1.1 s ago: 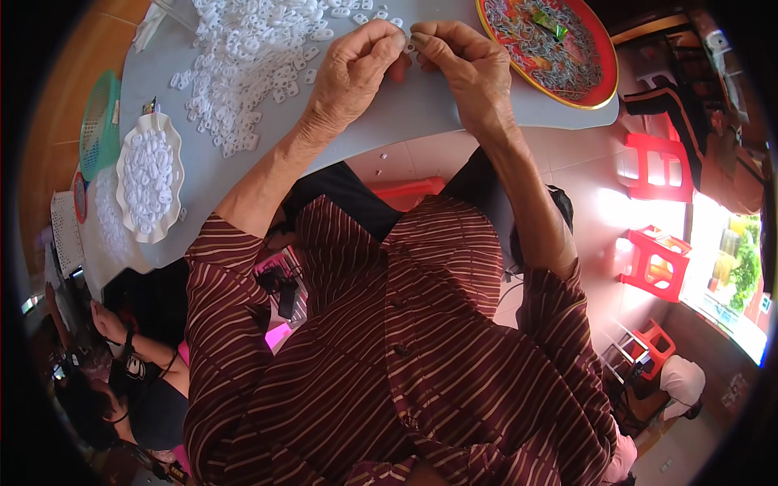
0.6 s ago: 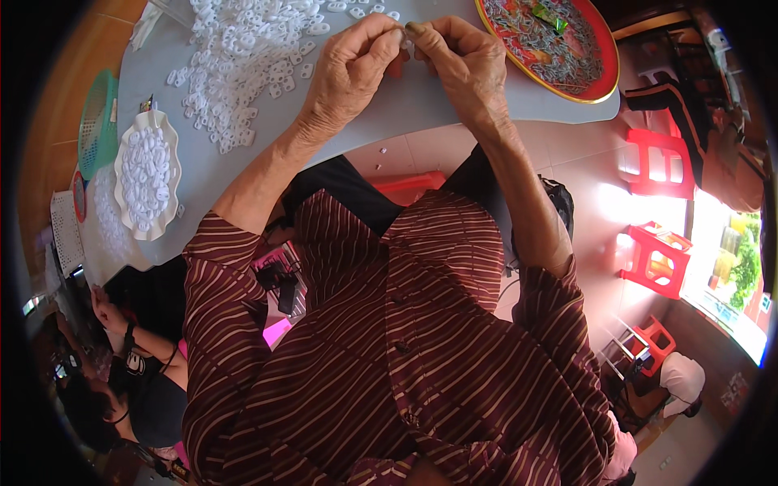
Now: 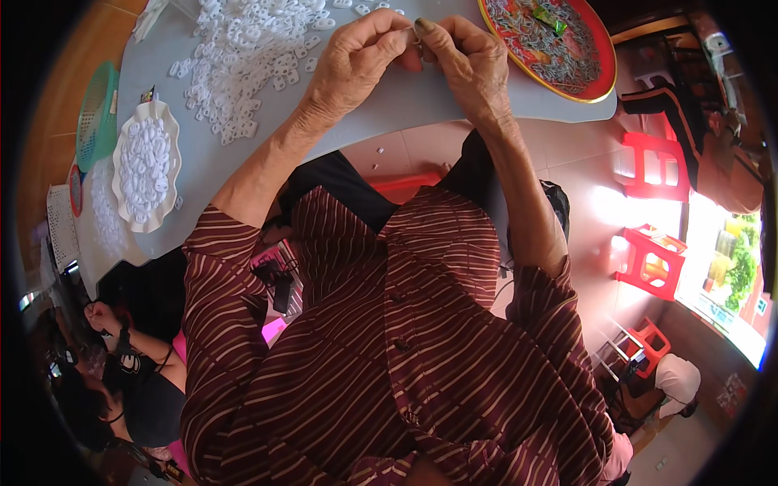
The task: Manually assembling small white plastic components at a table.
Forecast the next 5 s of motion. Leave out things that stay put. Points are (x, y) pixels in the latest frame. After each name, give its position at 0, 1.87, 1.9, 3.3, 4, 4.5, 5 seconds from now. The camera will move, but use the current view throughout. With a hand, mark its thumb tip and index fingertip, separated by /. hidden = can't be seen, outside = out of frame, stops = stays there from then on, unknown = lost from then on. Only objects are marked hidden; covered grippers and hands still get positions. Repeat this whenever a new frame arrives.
white plastic base plate with holes: (416, 43) (439, 32) (439, 32) (437, 27) (427, 33) (425, 34) (431, 33)
white oval plastic cap: hidden (399, 7) (403, 9) (416, 27) (409, 12) (421, 13) (426, 21)
left hand: (408, 36)/(415, 37) (392, 10)/(397, 5) (392, 9)/(400, 5) (408, 29)/(412, 27) (400, 7)/(408, 2) (410, 8)/outside (418, 13)/outside
right hand: (422, 27)/(422, 40) (437, 33)/(434, 15) (438, 33)/(437, 14) (443, 30)/(440, 14) (432, 37)/(438, 13) (428, 39)/(437, 12) (434, 38)/(438, 14)

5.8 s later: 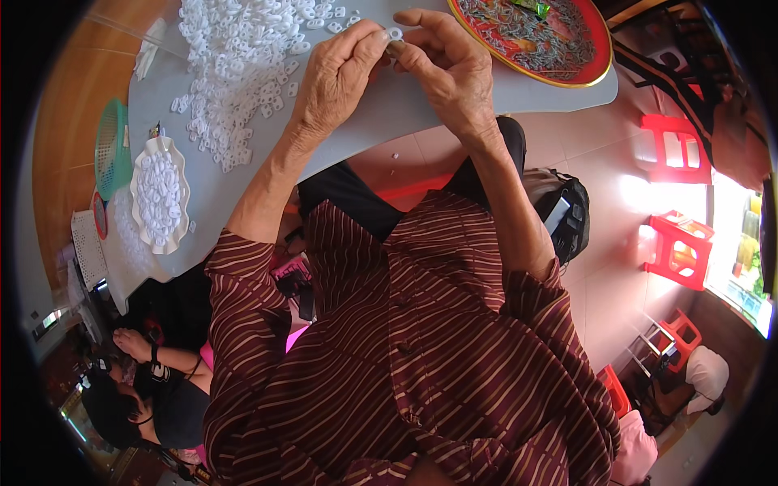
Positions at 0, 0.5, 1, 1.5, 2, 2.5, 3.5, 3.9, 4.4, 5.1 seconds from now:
white oval plastic cap: (393, 34) (388, 39) (387, 43) (390, 46) (395, 48) (393, 54) hidden hidden hidden hidden
left hand: (383, 35)/(383, 37) (377, 36)/(374, 41) (379, 40)/(377, 41) (378, 42)/(379, 41) (381, 45)/(386, 47) (376, 50)/(382, 56) (260, 9)/(277, 18) (260, 15)/(281, 13) (319, 12)/(331, 17) (337, 25)/(344, 39)
right hand: (401, 49)/(403, 21) (383, 62)/(391, 28) (383, 64)/(385, 36) (380, 64)/(384, 40) (384, 64)/(390, 49) (386, 63)/(388, 53) outside (369, 12)/(359, 7) (363, 13)/(361, 9) (377, 13)/(377, 20)

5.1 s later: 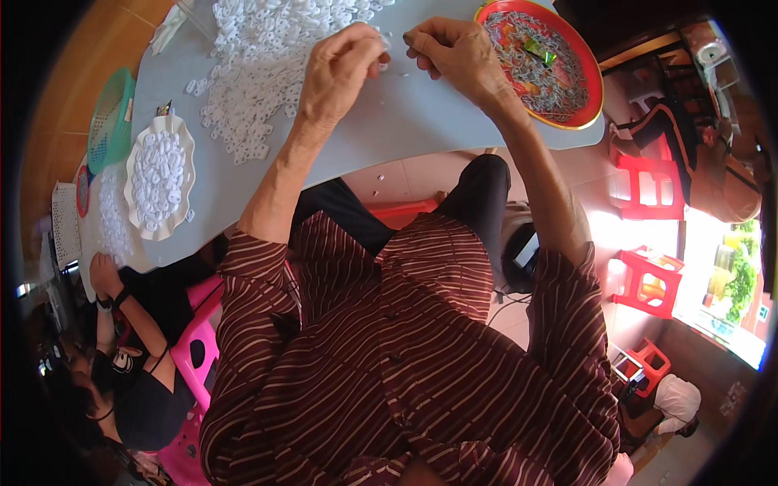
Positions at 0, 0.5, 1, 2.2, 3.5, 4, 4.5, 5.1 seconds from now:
white plastic base plate with holes: (384, 40) (346, 65) (339, 70) (371, 84) (369, 80) (358, 86) stops
left hand: (379, 42)/(381, 57) (335, 65)/(347, 81) (332, 70)/(344, 83) (369, 87)/(378, 103) (363, 82)/(371, 96) (351, 84)/(359, 97) stops
right hand: (412, 39)/(409, 45) (384, 24)/(380, 17) (388, 51)/(384, 47) (339, 23)/(327, 20) outside (415, 19)/(410, 13) (504, 37)/(507, 38) (501, 35)/(501, 37)

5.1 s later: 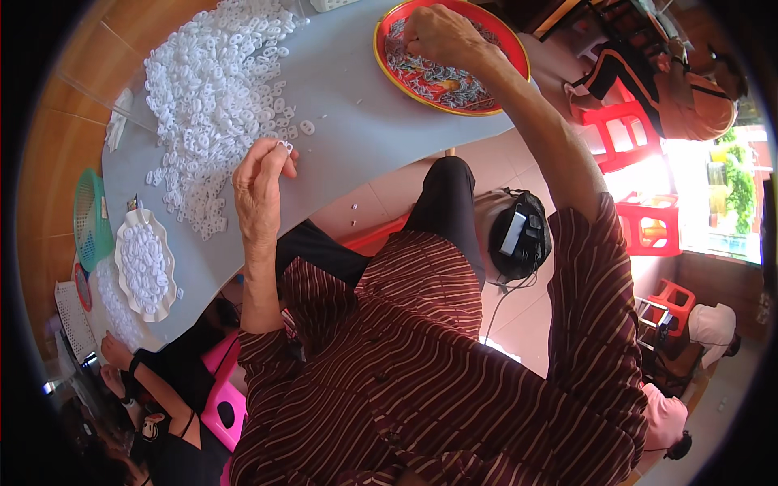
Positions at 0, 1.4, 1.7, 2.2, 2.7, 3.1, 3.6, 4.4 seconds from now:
white plastic base plate with holes: (287, 146) (331, 133) (333, 131) (338, 135) (327, 132) (331, 136) (331, 135) (344, 121)
left hand: (279, 147)/(289, 154) (327, 134)/(331, 142) (329, 133)/(332, 142) (336, 137)/(339, 144) (329, 136)/(332, 142) (337, 142)/(338, 145) (333, 139)/(336, 144) (297, 127)/(307, 109)
right hand: (411, 40)/(411, 42) (341, 116)/(334, 106) (340, 115)/(333, 104) (340, 123)/(338, 126) (334, 118)/(340, 126) (332, 123)/(337, 130) (331, 125)/(336, 130) (346, 117)/(343, 117)

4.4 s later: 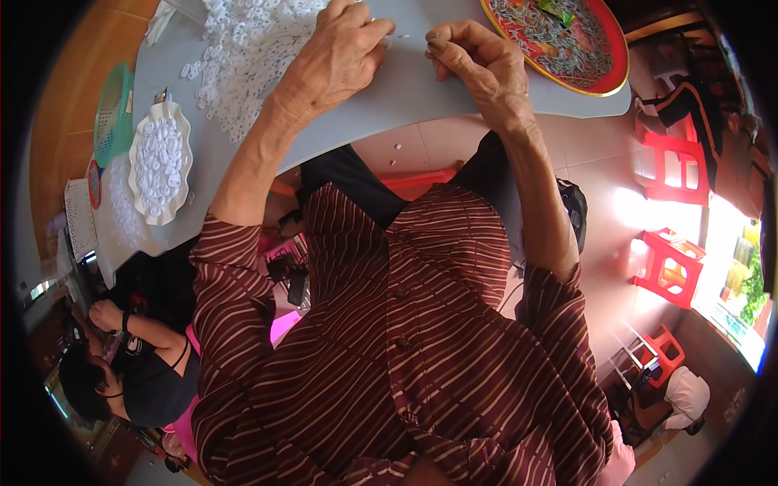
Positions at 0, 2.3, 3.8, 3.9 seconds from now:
left hand: (374, 41)/(391, 25) (428, 31)/(422, 32) (388, 11)/(399, 15) (381, 6)/(393, 11)
right hand: (438, 44)/(432, 43) (425, 57)/(433, 30) outside outside

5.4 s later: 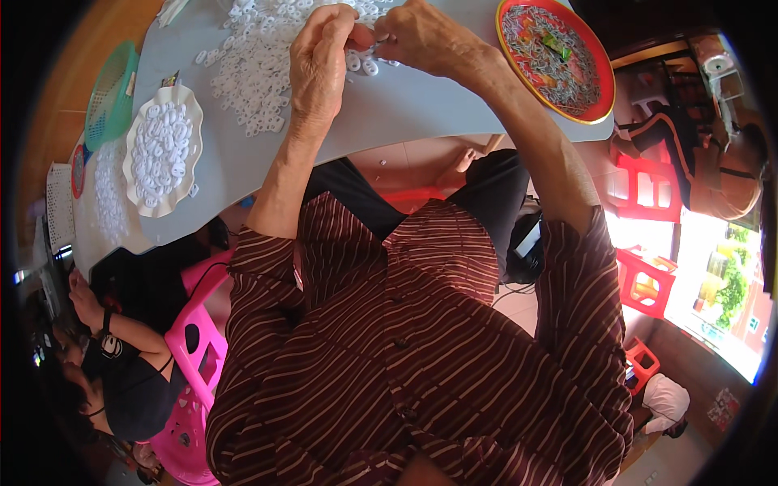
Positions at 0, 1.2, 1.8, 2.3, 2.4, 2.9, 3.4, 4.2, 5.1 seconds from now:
white plastic base plate with holes: hidden (405, 36) (427, 60) (435, 60) (435, 58) (420, 55) (425, 50) (421, 61) (433, 73)
left hand: (343, 16)/(356, 15) (405, 41)/(409, 46) (423, 56)/(425, 65) (431, 57)/(431, 64) (430, 56)/(431, 64) (414, 53)/(420, 62) (410, 47)/(415, 49) (415, 57)/(421, 64) (426, 66)/(430, 77)
right hand: (389, 42)/(392, 39) (422, 38)/(414, 37) (526, 26)/(524, 21) (535, 21)/(535, 21) (534, 25)/(536, 26) (474, 102)/(479, 98) (468, 96)/(471, 90) (530, 21)/(531, 27) (455, 68)/(448, 60)

